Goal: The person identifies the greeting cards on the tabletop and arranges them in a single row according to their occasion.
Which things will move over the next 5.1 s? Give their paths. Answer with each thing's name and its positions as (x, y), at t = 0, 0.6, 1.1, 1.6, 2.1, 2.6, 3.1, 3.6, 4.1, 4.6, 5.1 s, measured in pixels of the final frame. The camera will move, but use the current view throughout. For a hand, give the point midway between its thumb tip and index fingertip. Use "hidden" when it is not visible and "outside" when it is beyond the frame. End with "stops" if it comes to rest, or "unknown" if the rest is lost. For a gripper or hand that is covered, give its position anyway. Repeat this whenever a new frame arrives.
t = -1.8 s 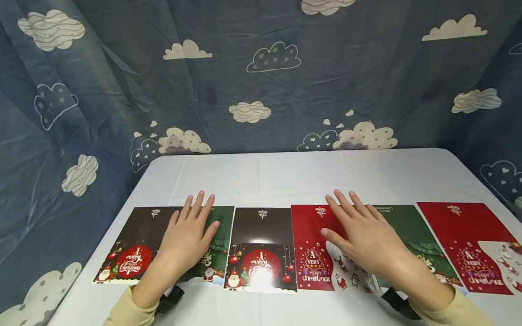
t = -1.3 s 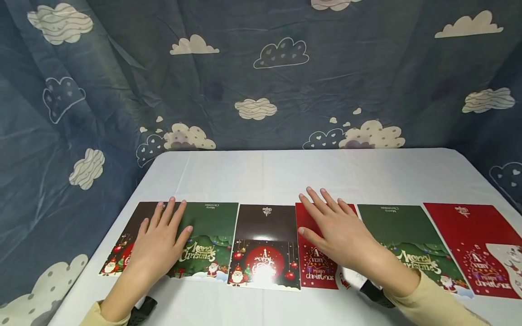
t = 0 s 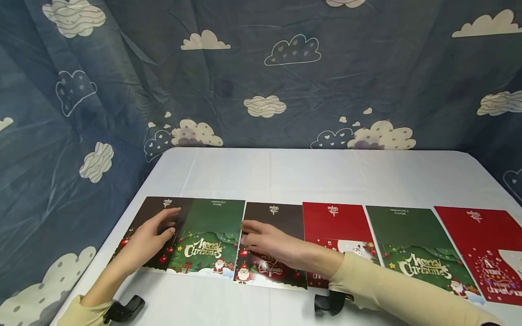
green Christmas card: (209, 235) (209, 235) (209, 235) (209, 232) (208, 222) (206, 201) (196, 180) (192, 174) stops
left hand: (187, 218) (193, 214) (198, 216) (186, 208) (182, 204) (177, 186) (171, 163) (165, 153) (162, 152) stops
right hand: (249, 229) (251, 228) (249, 227) (249, 225) (247, 214) (242, 192) (230, 168) (225, 161) (217, 160) (216, 164) (221, 158)

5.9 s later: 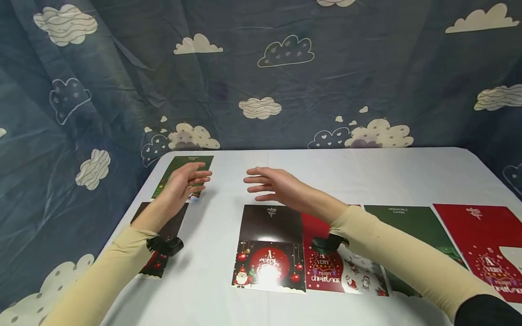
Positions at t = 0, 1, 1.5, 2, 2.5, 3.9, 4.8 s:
green Christmas card: (414, 244) (414, 244) (414, 244) (414, 244) (414, 244) (416, 246) (399, 228)
left hand: (210, 164) (281, 210) (328, 228) (351, 235) (381, 234) (377, 223) (354, 205)
right hand: (257, 172) (361, 213) (400, 225) (439, 231) (464, 225) unknown

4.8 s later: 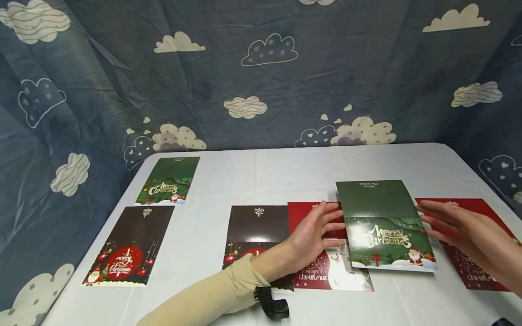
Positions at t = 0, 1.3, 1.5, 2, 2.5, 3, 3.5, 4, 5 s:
green Christmas card: (383, 224) (302, 188) (293, 184) (270, 177) (249, 170) (229, 171) (218, 175) stops
left hand: (340, 202) (266, 173) (257, 171) (235, 166) (211, 157) (195, 158) (190, 163) (190, 165) (194, 165)
right hand: (431, 202) (348, 172) (337, 168) (314, 161) (292, 153) (269, 154) (258, 155) (253, 158) (257, 160)

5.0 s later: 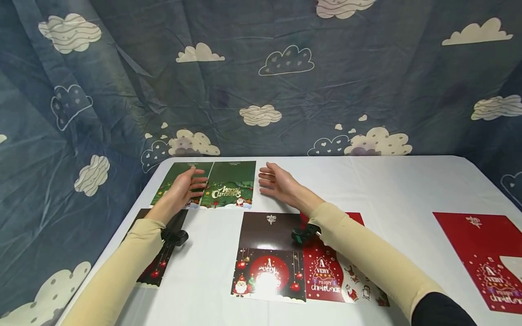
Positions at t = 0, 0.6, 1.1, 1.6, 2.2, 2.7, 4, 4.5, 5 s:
red Christmas card: (339, 254) (339, 254) (339, 254) (339, 254) (339, 254) (337, 253) (318, 224) (298, 200) (285, 186)
left hand: (208, 169) (238, 177) (267, 194) (297, 218) (312, 235) (310, 235) (281, 201) (266, 182) (258, 168)
right hand: (270, 167) (281, 175) (305, 178) (339, 192) (379, 224) (383, 231) (363, 204) (338, 181) (322, 170)

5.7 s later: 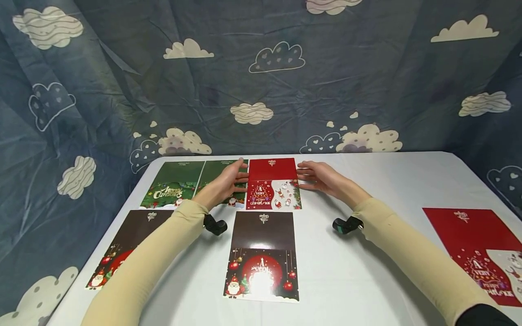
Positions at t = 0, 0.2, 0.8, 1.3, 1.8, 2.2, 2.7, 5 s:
left hand: (254, 162) (255, 163) (248, 163) (251, 166) (282, 181) (306, 199) (344, 226) (446, 231)
right hand: (307, 165) (306, 166) (307, 165) (320, 165) (345, 171) (376, 180) (423, 193) unknown

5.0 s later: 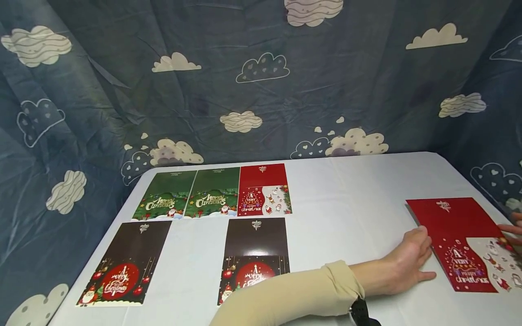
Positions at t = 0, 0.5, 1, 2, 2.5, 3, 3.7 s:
red Christmas card: (467, 241) (448, 232) (416, 215) (352, 188) (327, 180) (316, 183) (314, 185)
left hand: (431, 228) (407, 215) (373, 196) (314, 176) (292, 169) (285, 170) (287, 171)

